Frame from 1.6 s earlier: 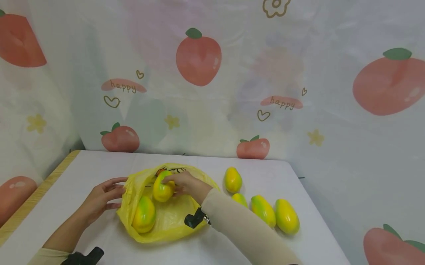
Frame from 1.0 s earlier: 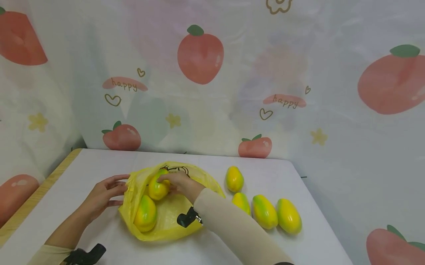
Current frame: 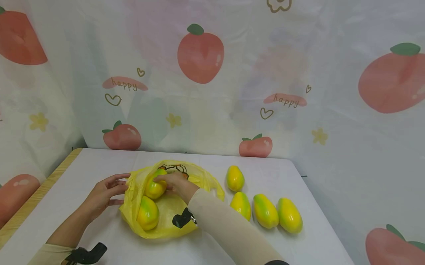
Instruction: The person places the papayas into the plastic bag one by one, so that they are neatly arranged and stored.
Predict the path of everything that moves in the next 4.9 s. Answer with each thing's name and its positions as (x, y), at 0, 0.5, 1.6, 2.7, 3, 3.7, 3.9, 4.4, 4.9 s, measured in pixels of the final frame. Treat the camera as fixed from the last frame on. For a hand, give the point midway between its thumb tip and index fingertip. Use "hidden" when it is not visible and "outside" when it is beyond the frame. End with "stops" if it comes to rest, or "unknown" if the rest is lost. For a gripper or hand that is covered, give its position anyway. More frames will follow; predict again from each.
right hand: (169, 178) (172, 177) (245, 155) (246, 175) (246, 175) (246, 175) (246, 175) (245, 172) (238, 172)

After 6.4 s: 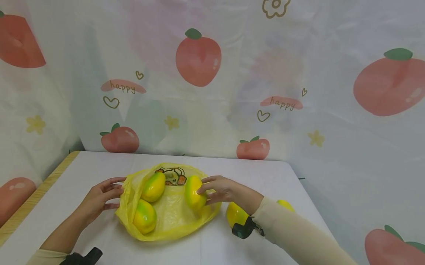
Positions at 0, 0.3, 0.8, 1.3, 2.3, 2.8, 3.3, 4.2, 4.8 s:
yellow-green papaya: (195, 193) (188, 196) (177, 205) (170, 212) (163, 216) stops
yellow-green papaya: (286, 207) (286, 207) (286, 207) (286, 207) (286, 207) (286, 207) (286, 207) (286, 207) (290, 221)
right hand: (207, 187) (200, 190) (190, 198) (182, 203) (176, 209) (179, 206) (222, 168) (307, 199) (299, 212)

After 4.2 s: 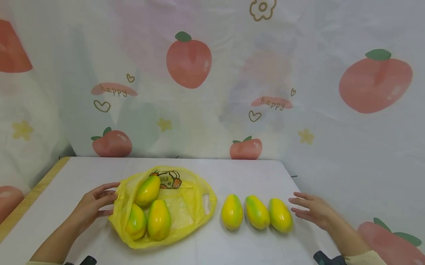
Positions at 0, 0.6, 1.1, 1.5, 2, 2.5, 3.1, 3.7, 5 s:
yellow-green papaya: (280, 215) (280, 215) (280, 215) (280, 215) (283, 204) (278, 193) (263, 184) (246, 180) (203, 176)
right hand: (299, 195) (292, 209) (292, 210) (293, 210) (296, 200) (292, 188) (276, 179) (258, 175) (214, 170)

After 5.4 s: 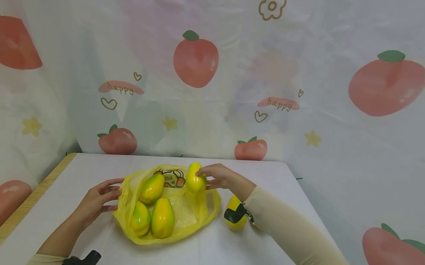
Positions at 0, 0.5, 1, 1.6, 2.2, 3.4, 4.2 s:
yellow-green papaya: (195, 178) (183, 183) (176, 185) (174, 189) stops
right hand: (206, 173) (192, 177) (186, 179) (184, 182) (185, 181) (274, 189) (272, 206)

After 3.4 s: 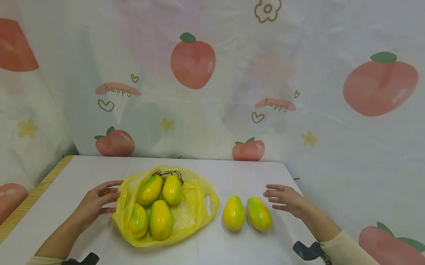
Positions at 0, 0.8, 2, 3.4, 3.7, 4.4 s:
yellow-green papaya: (259, 214) (259, 214) (260, 213) (240, 200) (233, 198) (210, 201)
right hand: (272, 189) (270, 206) (271, 206) (251, 193) (244, 193) (222, 196)

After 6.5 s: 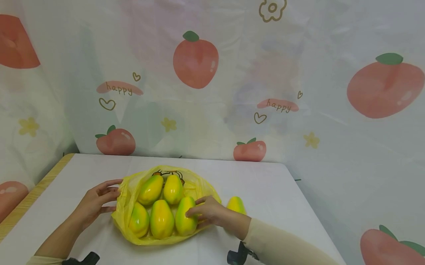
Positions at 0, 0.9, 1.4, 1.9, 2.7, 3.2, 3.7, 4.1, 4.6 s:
yellow-green papaya: (236, 208) (236, 208) (236, 208) (236, 208) (236, 217) (237, 216) (235, 207) (228, 194) (213, 187)
right hand: (199, 208) (218, 191) (253, 193) (250, 206) (248, 207) (247, 207) (245, 199) (238, 188) (222, 180)

